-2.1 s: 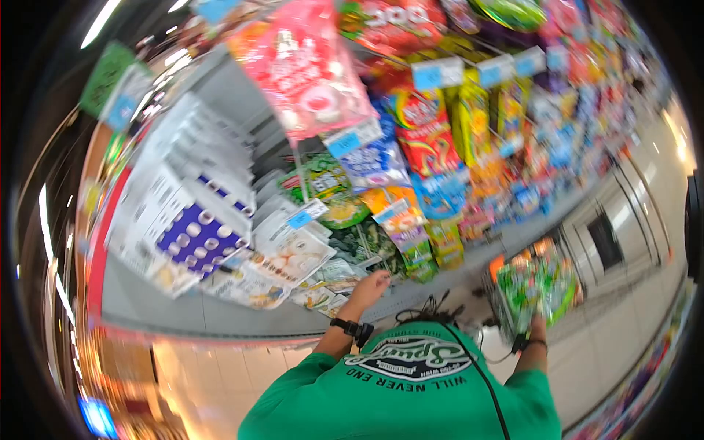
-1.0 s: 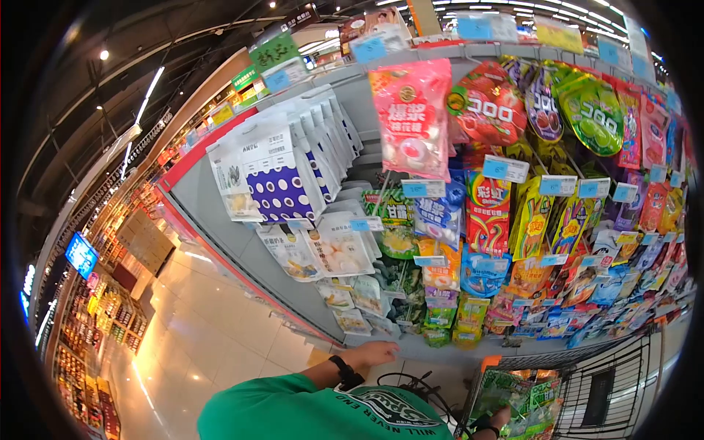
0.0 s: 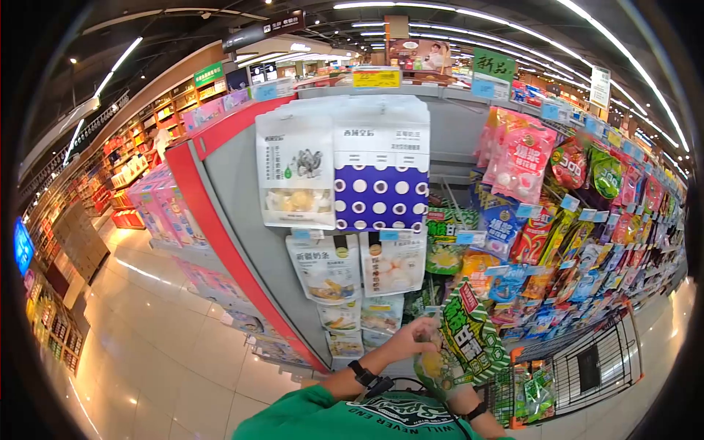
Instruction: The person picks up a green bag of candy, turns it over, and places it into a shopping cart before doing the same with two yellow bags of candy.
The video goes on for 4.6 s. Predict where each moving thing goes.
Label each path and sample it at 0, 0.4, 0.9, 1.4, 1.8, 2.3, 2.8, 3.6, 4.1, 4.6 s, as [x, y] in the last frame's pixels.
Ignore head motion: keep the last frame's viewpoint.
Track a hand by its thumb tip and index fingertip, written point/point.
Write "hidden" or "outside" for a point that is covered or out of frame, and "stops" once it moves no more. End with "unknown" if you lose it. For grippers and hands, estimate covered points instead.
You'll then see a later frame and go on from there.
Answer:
green striped candy bag: [460, 343] [433, 318] [448, 302] [450, 289] [451, 283] [447, 285] [447, 266] [441, 257] [444, 248] [444, 248]
left hand: [434, 348]/[436, 324] [392, 318]/[393, 319] [420, 308]/[421, 306] [432, 299]/[431, 291] [437, 292]/[433, 286] [437, 298]/[435, 298] [435, 270]/[437, 275] [450, 288]/[446, 279] [434, 316]/[430, 306] [380, 383]/[384, 391]
right hand: [438, 345]/[421, 346] [447, 337]/[425, 336] [466, 339]/[465, 335] [476, 322]/[474, 320] [480, 313]/[477, 310] [481, 309]/[475, 310] [482, 293]/[478, 289] [461, 286]/[460, 287] [454, 277]/[458, 266] [529, 365]/[530, 364]

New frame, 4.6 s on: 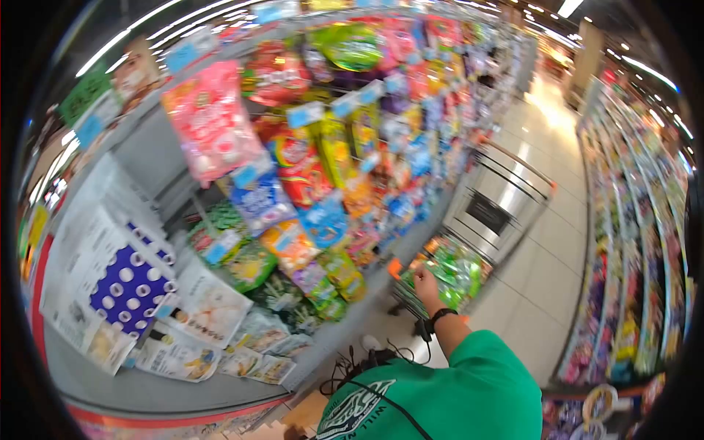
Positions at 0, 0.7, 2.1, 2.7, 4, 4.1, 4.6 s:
green striped candy bag: hidden [434, 289] [424, 286] [427, 258] outside [315, 434] [277, 323]
left hand: [300, 405]/[309, 410] [331, 394]/[326, 393] outside [362, 385]/[353, 382] outside outside [297, 357]/[269, 354]
right hand: [415, 277]/[416, 274] [449, 298]/[452, 304] [434, 286]/[434, 291] [432, 278]/[433, 276] outside/[354, 439] [372, 435]/[352, 426] [324, 325]/[313, 320]

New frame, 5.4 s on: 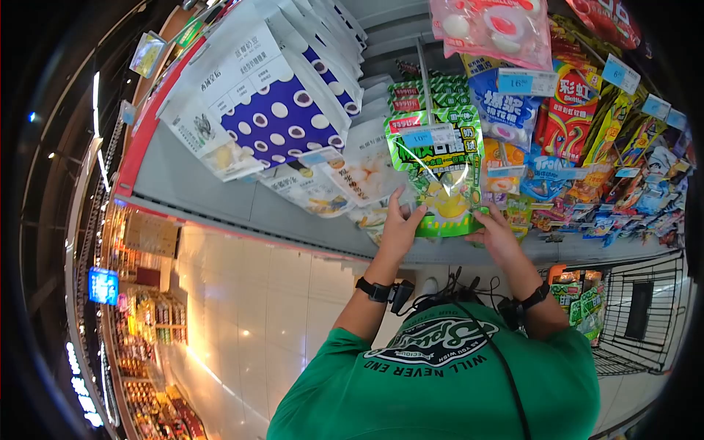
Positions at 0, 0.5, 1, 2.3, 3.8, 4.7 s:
green striped candy bag: [438, 173] [419, 141] [432, 147] [442, 138] stops
green striped candy bag: hidden hidden hidden [595, 312] outside [282, 427]
left hand: [425, 210]/[407, 189] [400, 186]/[398, 170] [448, 198]/[456, 185] [385, 314]/[379, 310] [322, 416]/[318, 398] [288, 437]/[295, 428]
right hand: [478, 212]/[475, 204] [466, 175]/[472, 177] [512, 254]/[512, 254] [585, 298]/[586, 292] outside outside/[330, 437]

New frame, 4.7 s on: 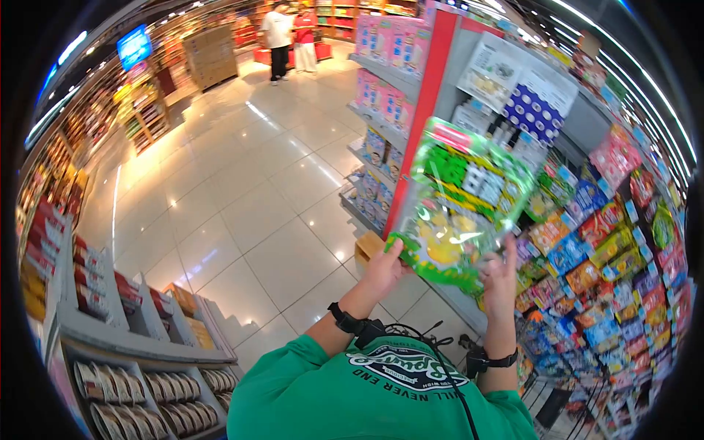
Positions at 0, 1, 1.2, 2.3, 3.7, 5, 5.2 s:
green striped candy bag: [460, 207] [484, 209] [509, 211] [551, 200] [545, 191] stops
left hand: [397, 240]/[413, 237] [450, 241]/[445, 228] [478, 237]/[473, 226] [522, 206]/[522, 206] [521, 195]/[518, 200] stops
right hand: [493, 263]/[503, 239] [495, 260]/[487, 257] [515, 257]/[510, 248] [547, 236]/[544, 234] [542, 225]/[537, 226] [545, 220]/[541, 224] [544, 220]/[541, 225]

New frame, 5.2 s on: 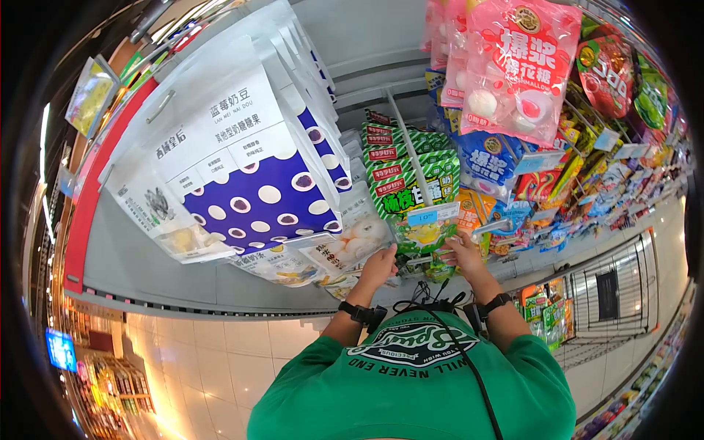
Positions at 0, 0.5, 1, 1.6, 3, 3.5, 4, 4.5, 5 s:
green striped candy bag: hidden hidden [538, 334] [525, 321] [440, 409] outside [313, 422] outside [331, 378]
left hand: [396, 247]/[393, 262] [425, 255]/[429, 255] [434, 221]/[431, 221] [426, 229]/[425, 228] [410, 425]/[398, 412] outside/[305, 439] outside/[307, 426] outside [320, 409]/[318, 389]
right hand: [449, 239]/[452, 234] [506, 296]/[501, 294] [549, 336]/[545, 335] [544, 307]/[543, 304] [498, 401]/[496, 390] outside outside outside [384, 411]/[375, 407]

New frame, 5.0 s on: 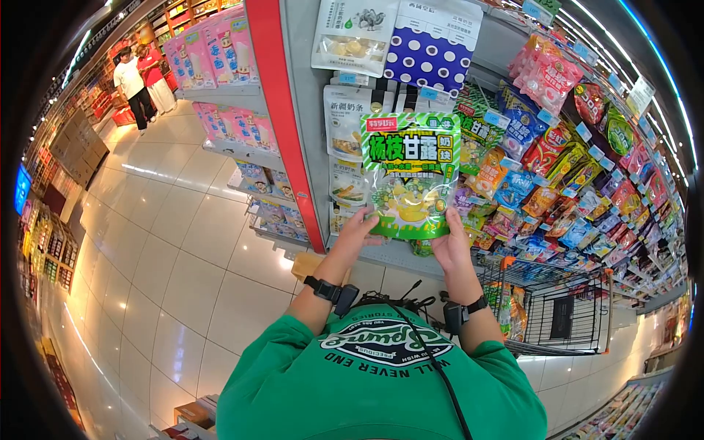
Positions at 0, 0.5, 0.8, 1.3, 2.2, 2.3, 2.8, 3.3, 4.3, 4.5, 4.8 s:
green striped candy bag: [410, 176] [472, 173] [479, 162] [471, 160] [467, 147] [466, 146] [467, 139] [471, 141] [470, 130] [473, 138] [472, 142]
left hand: [375, 214]/[369, 207] [439, 194]/[436, 191] [456, 180]/[452, 178] [453, 179]/[450, 182] [447, 161]/[433, 160] [452, 162]/[438, 162] [463, 153]/[453, 157] [471, 159]/[462, 164] [467, 148]/[462, 149] [470, 160]/[466, 160] [478, 173]/[476, 170]
right hand: [450, 211]/[443, 206] [489, 207]/[487, 205] [494, 193]/[493, 191] [488, 185]/[485, 184] [479, 179]/[476, 171] [477, 175]/[475, 167] [474, 163]/[476, 156] [484, 172]/[483, 169] [468, 162]/[473, 158] [478, 183]/[478, 180] [515, 249]/[513, 248]

